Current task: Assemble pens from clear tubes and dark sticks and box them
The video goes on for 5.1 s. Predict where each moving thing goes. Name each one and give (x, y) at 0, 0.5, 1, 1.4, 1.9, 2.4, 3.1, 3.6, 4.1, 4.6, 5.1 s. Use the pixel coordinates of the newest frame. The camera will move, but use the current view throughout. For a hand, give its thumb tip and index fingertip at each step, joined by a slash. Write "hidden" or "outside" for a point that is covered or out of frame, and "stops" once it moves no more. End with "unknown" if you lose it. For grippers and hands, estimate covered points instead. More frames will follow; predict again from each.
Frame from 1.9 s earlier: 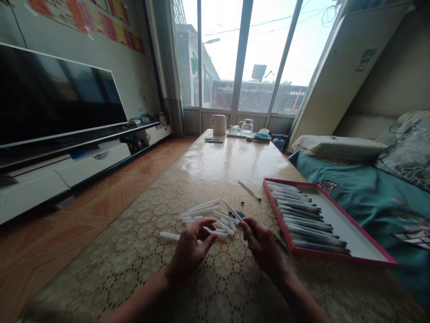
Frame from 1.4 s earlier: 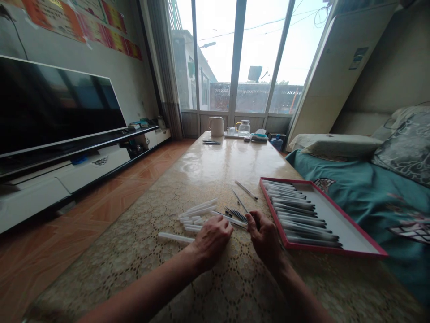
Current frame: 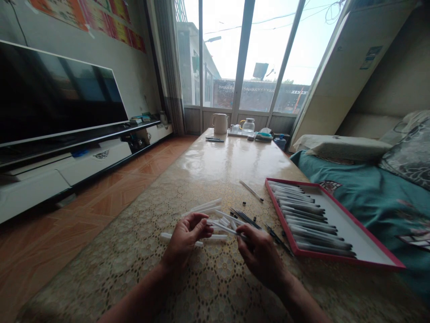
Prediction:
clear pen barrel with dark refill: (225, 229) (223, 233) (226, 235) (264, 197) (301, 194) hidden hidden hidden hidden hidden hidden
small translucent pen cap: (208, 223) (213, 229) (217, 232) (255, 183) hidden hidden hidden hidden hidden hidden hidden
clear pen tube: hidden hidden hidden hidden hidden hidden (209, 228) (204, 222) (201, 217) (199, 216) (216, 228)
dark ink refill: hidden hidden hidden hidden hidden hidden hidden hidden (244, 224) (230, 226) (224, 232)
left hand: (210, 220)/(208, 219) (214, 223)/(215, 226) (217, 226)/(218, 225) (208, 216)/(207, 211) (206, 215)/(205, 212) (201, 213)/(201, 210) (209, 225)/(211, 223) (214, 223)/(218, 221) (201, 213)/(203, 215) (202, 214)/(200, 214) (219, 228)/(218, 227)
right hand: (240, 239)/(236, 239) (234, 240)/(233, 244) (231, 239)/(236, 253) (269, 208)/(261, 210) (306, 198)/(301, 197) (292, 202)/(287, 199) (247, 224)/(246, 227) (237, 228)/(234, 230) (253, 228)/(251, 232) (241, 232)/(239, 236) (241, 228)/(238, 228)

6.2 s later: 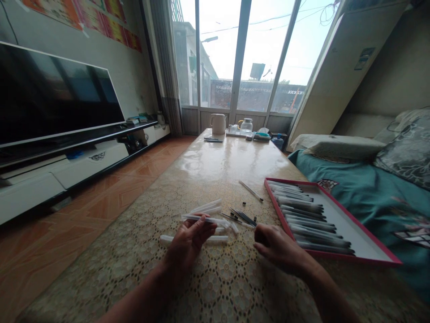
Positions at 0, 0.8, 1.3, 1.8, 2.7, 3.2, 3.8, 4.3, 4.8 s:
clear pen tube: (205, 219) (209, 222) (209, 222) (209, 224) (209, 223) (209, 223) (209, 223) (210, 224) (213, 232)
dark ink refill: (207, 220) (210, 222) (211, 222) (211, 224) (211, 224) (211, 224) (211, 223) (212, 224) (213, 232)
small pen tip: hidden (231, 227) (231, 227) (232, 228) (233, 228) (234, 229) (233, 229) (233, 230) (228, 238)
left hand: (207, 218)/(204, 216) (213, 222)/(212, 221) (214, 222)/(213, 221) (215, 225)/(214, 222) (215, 224)/(215, 222) (215, 225)/(215, 222) (215, 225)/(215, 222) (216, 226)/(216, 224) (224, 237)/(225, 232)
right hand: (257, 244)/(259, 246) (234, 232)/(233, 229) (234, 233)/(233, 230) (234, 228)/(236, 235) (235, 229)/(235, 240) (236, 229)/(236, 243) (235, 230)/(235, 240) (234, 229)/(237, 244) (230, 238)/(230, 245)

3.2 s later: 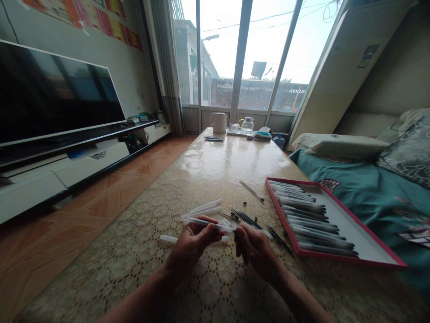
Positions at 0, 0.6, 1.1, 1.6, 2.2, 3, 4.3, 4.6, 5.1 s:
clear pen tube: (209, 223) (209, 223) (210, 225) (213, 233) (243, 203) (240, 213) (226, 239) (228, 241) (255, 204)
dark ink refill: (211, 224) (211, 224) (212, 225) (213, 233) (243, 203) (240, 213) (226, 239) (228, 241) (255, 204)
small pen tip: (234, 230) (233, 230) (234, 231) (229, 239) hidden hidden hidden hidden hidden
small translucent pen cap: hidden hidden hidden hidden (227, 224) (218, 214) (217, 237) (220, 238) (247, 195)
left hand: (215, 226)/(215, 223) (215, 225)/(215, 223) (216, 227)/(216, 224) (224, 238)/(225, 232) (221, 235)/(229, 240) (220, 219)/(218, 215) (217, 234)/(217, 234) (219, 236)/(219, 236) (209, 222)/(209, 214)
right hand: (236, 230)/(236, 244) (235, 231)/(235, 241) (235, 230)/(238, 245) (231, 239)/(231, 246) (251, 219)/(248, 225) (251, 226)/(249, 231) (233, 243)/(237, 253) (233, 245)/(238, 259) (261, 215)/(255, 217)

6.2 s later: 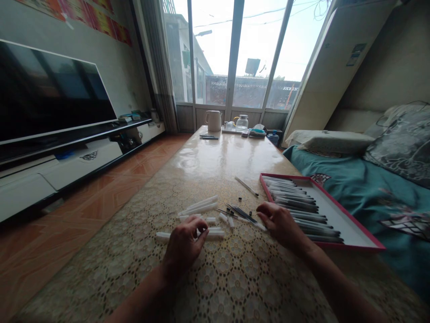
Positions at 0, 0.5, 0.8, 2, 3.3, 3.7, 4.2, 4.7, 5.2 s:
clear pen tube: (214, 234) (210, 232) (206, 221) (191, 210) (197, 213) (197, 213) (202, 217) stops
dark ink refill: hidden hidden (233, 212) (223, 218) (201, 214) (200, 214) (204, 218) stops
left hand: (206, 229)/(208, 233) (204, 231)/(208, 233) (207, 226)/(208, 222) (193, 211)/(181, 200) (196, 214)/(195, 211) (198, 214)/(196, 211) (207, 217)/(206, 215) (209, 218)/(208, 216) (212, 220)/(211, 218)
right hand: (260, 213)/(257, 213) (244, 218)/(241, 221) (246, 217)/(242, 220) (244, 225)/(238, 224) (237, 218)/(229, 212) (243, 221)/(236, 224) (231, 220)/(231, 225) (227, 226)/(229, 225) (230, 222)/(231, 230)

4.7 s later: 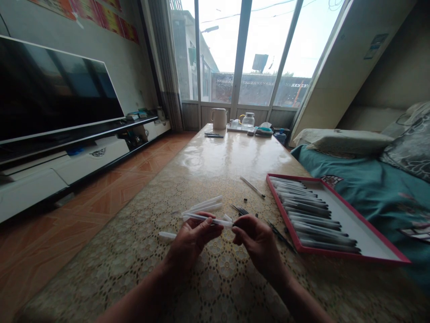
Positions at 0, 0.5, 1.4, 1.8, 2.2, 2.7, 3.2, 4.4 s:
clear pen tube: (207, 220) (209, 221) (210, 221) (209, 221) (210, 221) (210, 221) (212, 227) (235, 213)
dark ink refill: (208, 220) (210, 221) (211, 221) (211, 221) (211, 221) (211, 221) (212, 227) (235, 213)
small pen tip: (232, 225) (233, 226) (235, 227) (233, 225) (234, 225) (234, 227) (229, 234) hidden
left hand: (213, 219)/(212, 217) (216, 222)/(215, 220) (216, 222)/(215, 219) (215, 222)/(214, 219) (215, 222)/(214, 219) (216, 222)/(215, 220) (224, 232)/(225, 224) (214, 216)/(211, 211)
right hand: (232, 229)/(234, 228) (235, 225)/(236, 233) (237, 227)/(238, 243) (237, 227)/(237, 239) (236, 228)/(236, 236) (236, 229)/(235, 237) (232, 233)/(230, 237) (245, 226)/(241, 227)

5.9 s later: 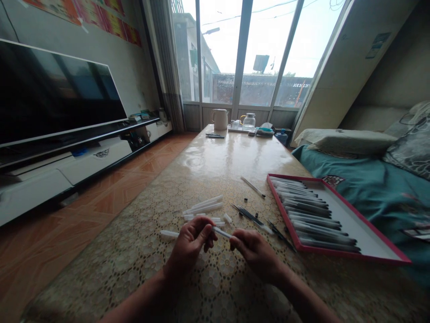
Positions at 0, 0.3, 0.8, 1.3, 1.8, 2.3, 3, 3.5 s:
clear pen tube: (224, 234) (226, 226) (304, 197) hidden hidden hidden hidden hidden
clear pen tube: (217, 224) (217, 224) (217, 224) (217, 224) (217, 224) (214, 232) (206, 208) (216, 213)
dark ink refill: hidden hidden hidden hidden hidden (247, 214) (239, 208) (237, 211)
left hand: (214, 226)/(214, 227) (213, 224)/(213, 212) (206, 216)/(205, 211) (206, 216)/(205, 212) (207, 231)/(214, 224) (207, 231)/(214, 230) (210, 219)/(206, 221) (205, 227)/(210, 222)
right hand: (230, 238)/(233, 252) (236, 231)/(238, 241) (309, 202)/(304, 200) (311, 206)/(307, 202) (257, 222)/(256, 222) (266, 225)/(260, 227) (254, 220)/(254, 227) (252, 223)/(253, 229)

